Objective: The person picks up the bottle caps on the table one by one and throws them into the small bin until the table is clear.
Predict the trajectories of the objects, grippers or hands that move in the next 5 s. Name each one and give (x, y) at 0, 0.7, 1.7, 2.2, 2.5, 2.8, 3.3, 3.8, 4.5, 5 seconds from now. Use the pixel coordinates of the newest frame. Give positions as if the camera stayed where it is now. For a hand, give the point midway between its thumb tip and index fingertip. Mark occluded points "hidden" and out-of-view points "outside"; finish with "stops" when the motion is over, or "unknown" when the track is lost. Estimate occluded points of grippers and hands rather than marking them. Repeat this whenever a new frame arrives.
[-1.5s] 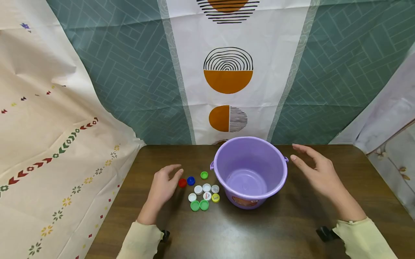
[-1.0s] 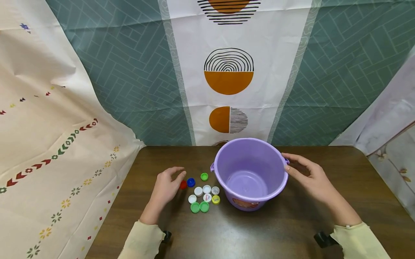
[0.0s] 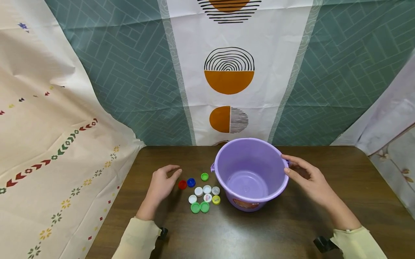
red bottle cap: (182, 185) (182, 185) (183, 184) (181, 182) (179, 176) (180, 167) (187, 152) (207, 143) (239, 148) (246, 150)
left hand: (178, 169) (180, 181) (182, 186) (180, 183) (178, 177) (180, 167) (186, 152) (208, 144) (241, 149) (248, 152)

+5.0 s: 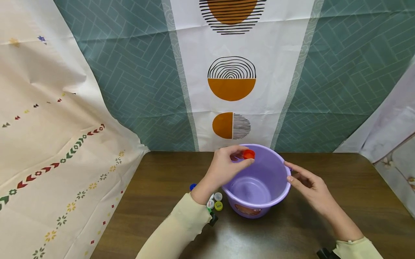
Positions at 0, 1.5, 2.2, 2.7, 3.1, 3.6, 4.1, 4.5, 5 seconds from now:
red bottle cap: (248, 155) (241, 191) stops
blue bottle cap: (193, 186) (193, 186) (193, 186) (193, 186) (193, 186) (193, 186) (194, 187) (193, 185) (190, 177)
left hand: (250, 156) (243, 152) (196, 159) (188, 180) (192, 186) (193, 188) (193, 189) (192, 186) (189, 178)

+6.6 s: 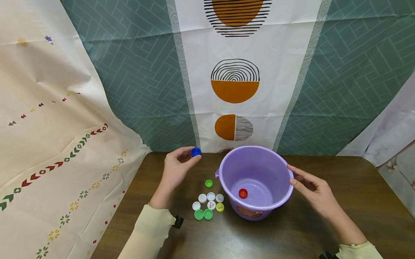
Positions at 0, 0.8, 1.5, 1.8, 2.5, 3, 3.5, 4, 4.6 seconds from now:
blue bottle cap: (196, 152) (220, 149) (244, 154) (251, 157) (250, 174) (267, 194) stops
left hand: (195, 153) (220, 151) (244, 156) (251, 157) (252, 158) (251, 157) (241, 153) (214, 154) (196, 169)

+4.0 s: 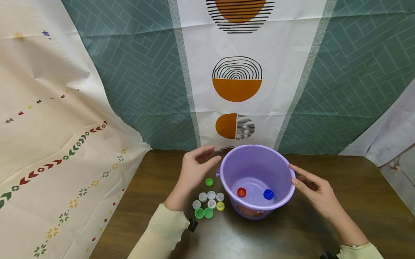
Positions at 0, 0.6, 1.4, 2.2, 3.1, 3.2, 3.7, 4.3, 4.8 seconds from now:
lime green bottle cap: (209, 182) (209, 182) (209, 182) (210, 181) (201, 169) (200, 168) (198, 160) (201, 150) (205, 144)
left hand: (215, 153) (197, 168) (207, 176) (208, 183) (201, 170) (200, 169) (197, 160) (201, 151) (205, 146)

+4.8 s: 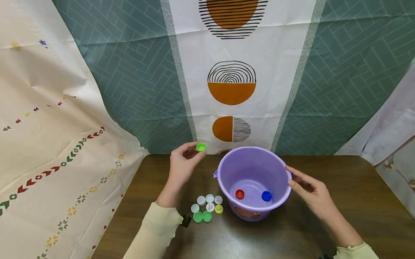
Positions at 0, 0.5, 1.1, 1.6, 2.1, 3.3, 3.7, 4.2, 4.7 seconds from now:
lime green bottle cap: (201, 147) (214, 148) (234, 152) (247, 154) (252, 155) (260, 206) stops
left hand: (201, 149) (215, 150) (236, 155) (248, 157) (251, 157) (243, 155) (225, 155) (195, 167) (187, 190)

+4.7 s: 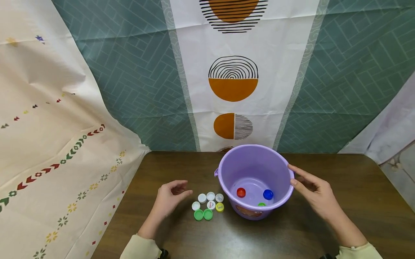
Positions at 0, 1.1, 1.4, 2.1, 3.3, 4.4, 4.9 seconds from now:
white bottle cap: (196, 206) (196, 206) (196, 206) (195, 200) (190, 161) (222, 151) (233, 154)
left hand: (188, 188) (195, 206) (196, 207) (194, 202) (189, 162) (223, 153) (234, 155)

